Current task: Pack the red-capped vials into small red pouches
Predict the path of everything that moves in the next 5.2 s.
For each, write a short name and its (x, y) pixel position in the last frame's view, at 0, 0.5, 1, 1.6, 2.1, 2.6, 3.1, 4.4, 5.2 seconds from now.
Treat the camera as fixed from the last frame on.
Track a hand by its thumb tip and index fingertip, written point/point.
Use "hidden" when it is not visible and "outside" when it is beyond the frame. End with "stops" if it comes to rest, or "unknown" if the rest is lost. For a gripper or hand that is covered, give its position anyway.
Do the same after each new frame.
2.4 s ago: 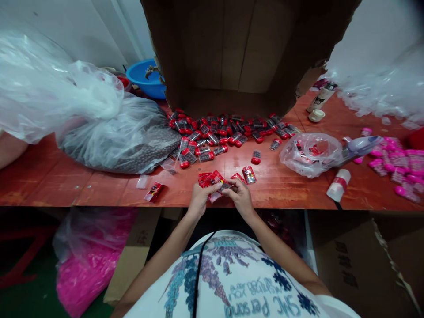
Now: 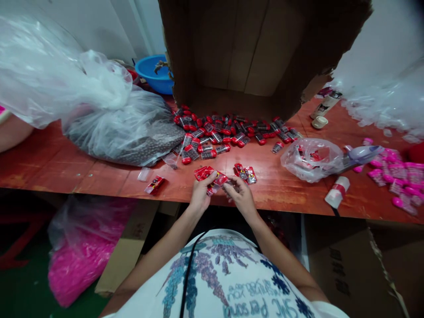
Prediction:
stack of small red pouches: (207, 177) (207, 176) (207, 176) (209, 174) (213, 176) (212, 181) (210, 185) (189, 182) (193, 176)
red-capped vial: (226, 180) (228, 183) (233, 186) (235, 187) (233, 183) (229, 186) (249, 174) hidden hidden
red-capped vial: (209, 154) (209, 154) (209, 154) (209, 154) (209, 154) (209, 154) (209, 154) (212, 178) (217, 184)
left hand: (218, 174)/(214, 174) (222, 181)/(215, 171) (220, 178)/(212, 170) (224, 182)/(218, 180) (225, 185)/(221, 180) (225, 186)/(223, 181) (220, 186)/(217, 180) (194, 171)/(190, 173) (208, 181)/(203, 176)
right hand: (226, 186)/(226, 179) (225, 188)/(226, 183) (226, 189)/(226, 183) (227, 190)/(227, 183) (228, 188)/(229, 181) (224, 193)/(224, 178) (246, 179)/(249, 170) (211, 183)/(212, 172) (212, 189)/(212, 178)

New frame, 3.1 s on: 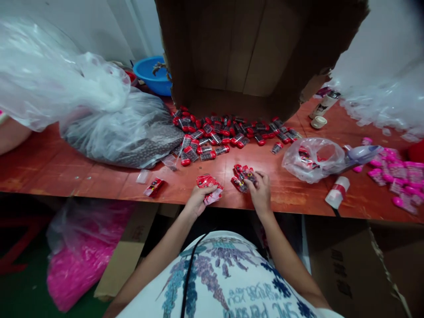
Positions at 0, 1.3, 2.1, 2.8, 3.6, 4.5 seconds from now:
stack of small red pouches: (209, 187) (188, 184) (192, 178) (191, 178) (201, 180) (213, 184)
red-capped vial: (207, 155) (212, 180) (216, 186) (217, 187) (223, 187) (227, 187)
left hand: (219, 187)/(217, 182) (193, 173)/(189, 175) (207, 183)/(202, 178) (208, 181)/(201, 178) (216, 186)/(211, 181) (226, 194)/(223, 187)
right hand: (246, 180)/(248, 172) (210, 185)/(211, 174) (211, 191)/(212, 180) (217, 193)/(212, 180) (217, 191)/(218, 182) (222, 197)/(221, 178)

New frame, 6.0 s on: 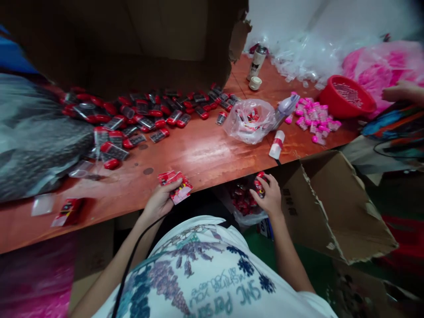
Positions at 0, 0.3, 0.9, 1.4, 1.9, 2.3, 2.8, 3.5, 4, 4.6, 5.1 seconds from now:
stack of small red pouches: (176, 185) (163, 190) (140, 195) (116, 204) (116, 204) (117, 205) (111, 208) (103, 208) (113, 193) (119, 185) (115, 186)
red-capped vial: (160, 135) (160, 135) (160, 135) (160, 135) (160, 135) (160, 135) (160, 135) (160, 135) (160, 135) (155, 146) (162, 158)
left hand: (182, 181)/(182, 177) (173, 182)/(169, 179) (147, 185)/(147, 186) (122, 194)/(122, 194) (119, 193)/(122, 193) (119, 195)/(122, 194) (115, 198)/(118, 196) (108, 197)/(112, 195) (127, 187)/(127, 182) (130, 177)/(125, 175) (122, 173)/(116, 171)
right hand: (252, 189)/(256, 177) (251, 185)/(257, 175) (185, 160)/(184, 149) (145, 135)/(151, 136) (136, 133)/(140, 134) (130, 138)/(136, 139) (64, 176)/(69, 176) (106, 185)/(113, 181) (140, 180)/(122, 175) (144, 151)/(144, 146) (161, 163)/(154, 160)

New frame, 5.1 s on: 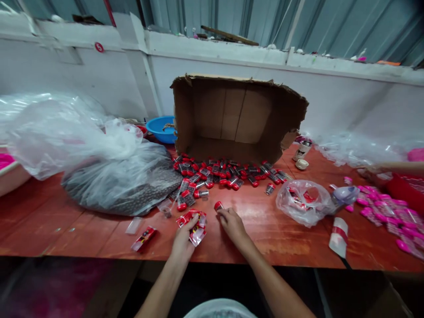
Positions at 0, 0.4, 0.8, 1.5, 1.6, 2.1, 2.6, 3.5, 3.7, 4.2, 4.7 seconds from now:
stack of small red pouches: (193, 225) (193, 225) (192, 227) (194, 223) (195, 223) (200, 226) (205, 229) (185, 244) (183, 242) (184, 241) (172, 248)
red-capped vial: (220, 209) (218, 222) (218, 223) (215, 230) (217, 231) (222, 230) (222, 232) (244, 220) stops
red-capped vial: hidden hidden hidden hidden hidden hidden hidden hidden hidden (210, 202) (214, 210)
red-capped vial: hidden hidden hidden hidden hidden hidden hidden (204, 191) (216, 197) (235, 204) (235, 204)
left hand: (199, 215)/(198, 213) (199, 216)/(196, 215) (199, 217)/(196, 216) (206, 223)/(200, 218) (209, 225)/(203, 220) (216, 233)/(210, 226) (219, 234)/(215, 229) (193, 236)/(192, 237) (192, 237)/(190, 236) (193, 236)/(191, 235) (182, 241)/(179, 241)
right hand: (221, 215)/(217, 210) (221, 231)/(220, 215) (221, 234)/(220, 218) (219, 240)/(215, 224) (220, 239)/(216, 224) (222, 240)/(219, 226) (221, 236)/(219, 228) (179, 209)/(178, 196) (194, 215)/(191, 202) (205, 210)/(202, 205) (177, 201)/(176, 202)

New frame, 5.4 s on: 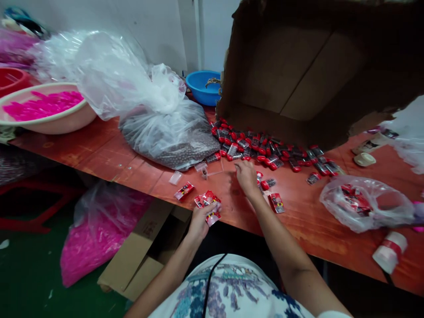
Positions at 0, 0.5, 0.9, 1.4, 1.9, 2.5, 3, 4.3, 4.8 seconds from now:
stack of small red pouches: (209, 206) (218, 201) (224, 201) (233, 199) (234, 199) (240, 196) (244, 197) (251, 209) (247, 209)
red-capped vial: (251, 188) (247, 187) (256, 195) (257, 200) (259, 201) (261, 208) (264, 212) (297, 211) (303, 213)
left hand: (219, 203)/(215, 202) (228, 196)/(225, 197) (232, 192)/(230, 193) (242, 193)/(239, 194) (245, 195)/(241, 194) (256, 205)/(251, 197) (259, 207)/(253, 200) (261, 211)/(259, 207) (258, 208)/(255, 204)
right hand: (237, 166)/(232, 164) (241, 176)/(239, 173) (255, 194)/(250, 192) (257, 204)/(254, 193) (259, 206)/(256, 194) (255, 212)/(254, 201) (259, 216)/(258, 205) (298, 219)/(299, 208) (260, 210)/(258, 198)

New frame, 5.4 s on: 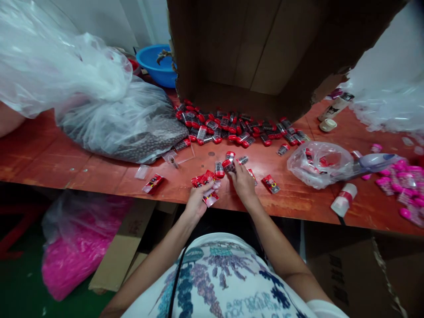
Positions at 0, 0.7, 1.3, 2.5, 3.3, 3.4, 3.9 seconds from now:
stack of small red pouches: (206, 186) (208, 189) (208, 184) (216, 185) (226, 189) (227, 191) (224, 197)
red-capped vial: (229, 167) (230, 188) (230, 194) (236, 197) (241, 197) (242, 197) (277, 187)
left hand: (215, 182)/(212, 180) (216, 181)/(214, 180) (221, 184)/(216, 181) (231, 191)/(225, 188) (238, 196)/(234, 193) (240, 197)/(236, 195) (232, 192)/(231, 189)
right hand: (232, 172)/(234, 160) (230, 196)/(229, 188) (230, 200)/(229, 189) (234, 201)/(232, 192) (236, 201)/(236, 191) (236, 202)/(237, 193) (270, 190)/(274, 183)

